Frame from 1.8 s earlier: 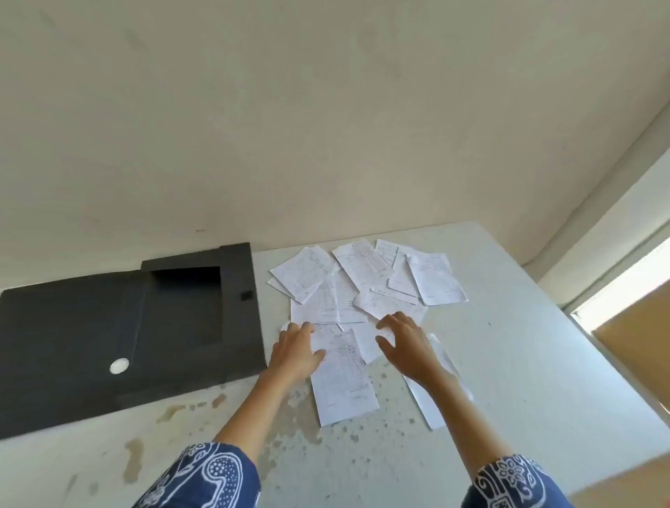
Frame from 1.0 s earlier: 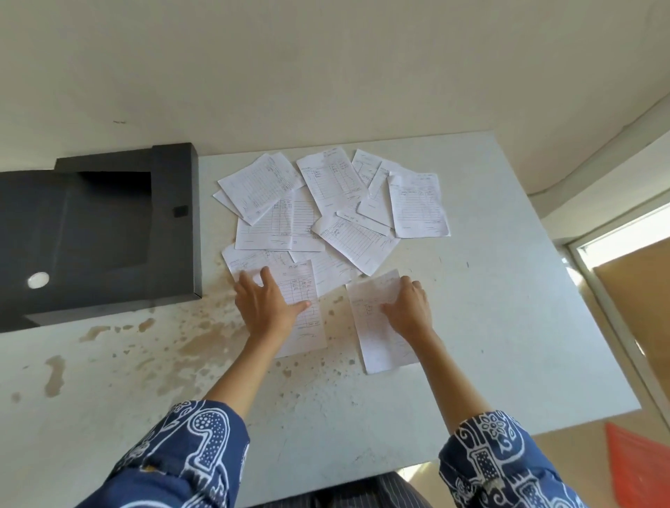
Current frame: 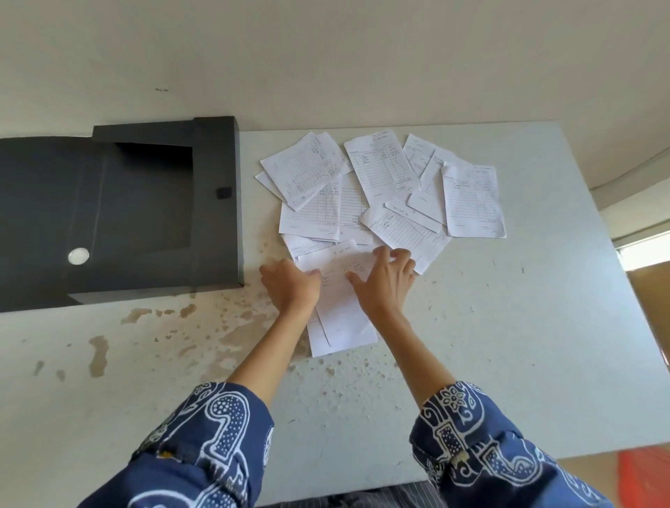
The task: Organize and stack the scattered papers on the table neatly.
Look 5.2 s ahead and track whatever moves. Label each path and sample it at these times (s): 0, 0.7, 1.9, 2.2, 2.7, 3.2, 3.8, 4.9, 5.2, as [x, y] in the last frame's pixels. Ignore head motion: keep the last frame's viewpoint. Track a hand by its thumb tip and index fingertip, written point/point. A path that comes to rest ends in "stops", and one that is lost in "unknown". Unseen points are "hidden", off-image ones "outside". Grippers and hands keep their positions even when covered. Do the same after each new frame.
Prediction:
bunch of white paper receipts: [351, 241] [359, 247] [355, 253] [356, 250] [356, 250] [356, 250] [356, 250] [373, 235] [379, 227]
white paper receipt: [340, 293] [352, 278] [345, 280] [341, 281] [341, 281] [341, 281] [341, 281] hidden hidden
white paper receipt: [473, 201] [473, 201] [434, 247] [428, 259] [407, 261] [397, 258] [419, 256] hidden hidden
white paper receipt: [381, 166] [381, 166] [381, 166] [381, 166] [381, 166] [384, 177] [374, 174] [390, 202] [391, 197]
left hand: [315, 269]/[298, 272] [334, 252]/[311, 236] [328, 258]/[306, 234] [318, 255]/[289, 225] [359, 208]/[340, 188] [347, 198]/[338, 191] [348, 197]/[349, 191] [374, 199]/[350, 180] [381, 210]/[358, 195]
right hand: [349, 271]/[376, 252] [389, 244]/[413, 220] [423, 249]/[468, 229] [437, 247]/[460, 239] [437, 272]/[439, 264] [393, 261]/[439, 263] [462, 266]/[464, 257] [430, 223]/[449, 238] [418, 210]/[432, 216]

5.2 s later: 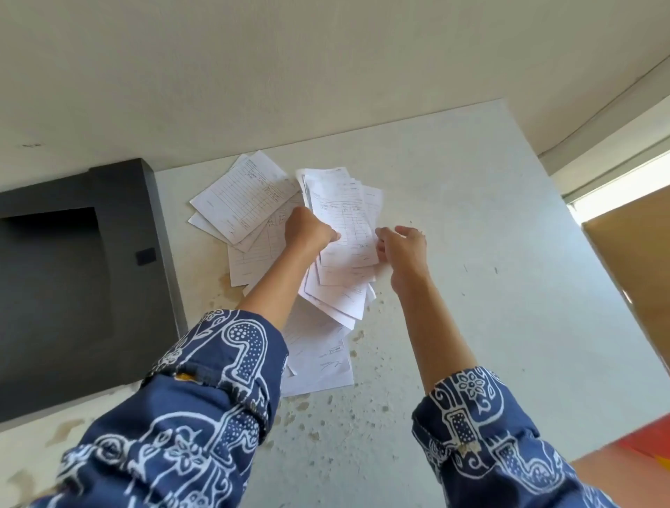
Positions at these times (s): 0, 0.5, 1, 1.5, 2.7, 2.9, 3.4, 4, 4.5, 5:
bunch of white paper receipts: [339, 251] [321, 273] [304, 287] [299, 270] [300, 280] [306, 283] [313, 295] [306, 303] [306, 306] [309, 293]
white paper receipt: [343, 225] [316, 258] hidden hidden hidden hidden hidden hidden hidden hidden
left hand: [337, 234]/[309, 220] [310, 262]/[301, 246] [233, 235]/[209, 218] [245, 208]/[202, 178] [250, 233]/[212, 227] [262, 246]/[226, 241] [276, 261]/[249, 246] [314, 360]/[230, 332] [293, 351]/[268, 341] [285, 350]/[275, 328]
right hand: [377, 230]/[393, 230] [349, 269]/[351, 251] [322, 259]/[337, 235] [279, 206]/[297, 176] [307, 217]/[301, 209] [334, 233]/[352, 219] [327, 253]/[336, 241] [310, 293]/[351, 265] [324, 283]/[333, 281] [333, 262]/[328, 246]

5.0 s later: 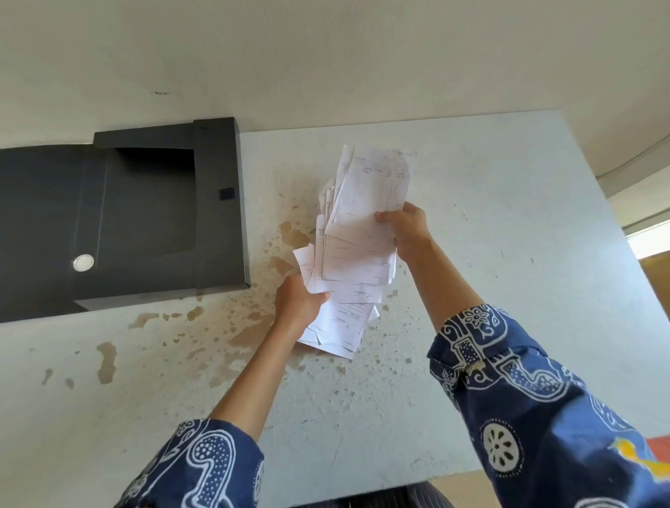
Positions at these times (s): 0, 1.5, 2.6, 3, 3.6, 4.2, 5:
bunch of white paper receipts: [354, 249] [339, 250] [342, 220] [352, 150] [352, 184] [351, 189] [351, 191]
left hand: [327, 292]/[320, 275] [287, 238]/[290, 242] [319, 223]/[317, 208] [319, 165]/[313, 150] [333, 191]/[315, 151] [328, 181]/[337, 144] [333, 181]/[328, 166]
right hand: [380, 223]/[377, 211] [358, 246]/[356, 232] [359, 220]/[369, 217] [388, 170]/[383, 162] [376, 192]/[377, 171] [373, 189]/[396, 146] [374, 198]/[368, 179]

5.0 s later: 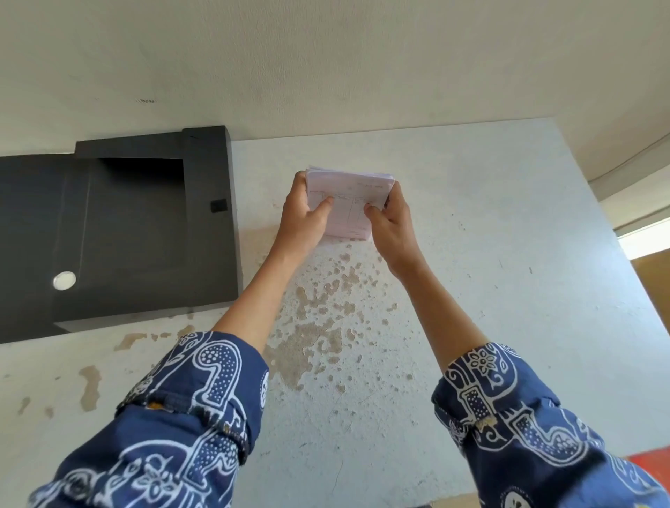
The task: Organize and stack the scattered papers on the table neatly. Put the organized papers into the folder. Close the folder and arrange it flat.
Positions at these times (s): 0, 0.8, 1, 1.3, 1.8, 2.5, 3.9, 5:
bunch of white paper receipts: [349, 203] [345, 201] [338, 194] [316, 221] [212, 259] [76, 237] [148, 240] [148, 240]
left hand: [330, 193]/[325, 178] [318, 210]/[318, 198] [312, 203]/[310, 189] [291, 230]/[287, 208] [193, 275]/[188, 227] [68, 253]/[63, 214] [130, 254]/[130, 241] outside
right hand: [372, 210]/[366, 190] [374, 217]/[367, 210] [371, 208]/[363, 195] [352, 228]/[342, 211] [262, 270]/[254, 238] [164, 254]/[175, 221] [141, 264]/[176, 239] [78, 334]/[102, 288]

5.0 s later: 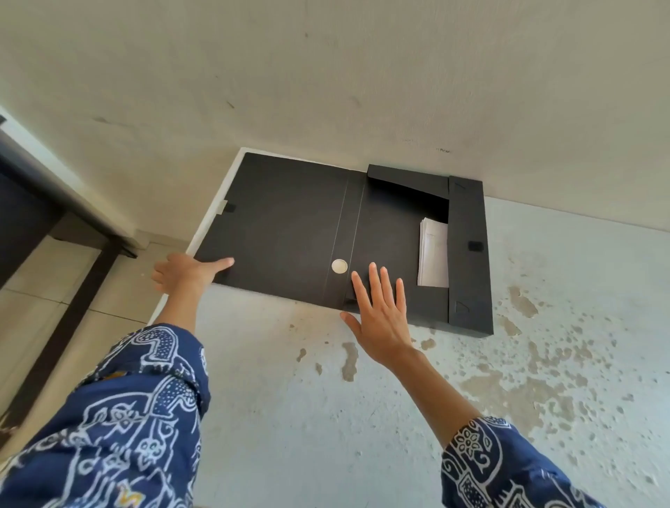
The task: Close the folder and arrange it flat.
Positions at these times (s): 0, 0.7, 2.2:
black box folder: [348, 239] [414, 226] [412, 246]
left hand: [230, 258]/[180, 265] [420, 267]/[408, 241] [424, 309]/[418, 268]
right hand: [342, 311]/[358, 281] [468, 210]/[423, 215] [458, 271]/[473, 247]

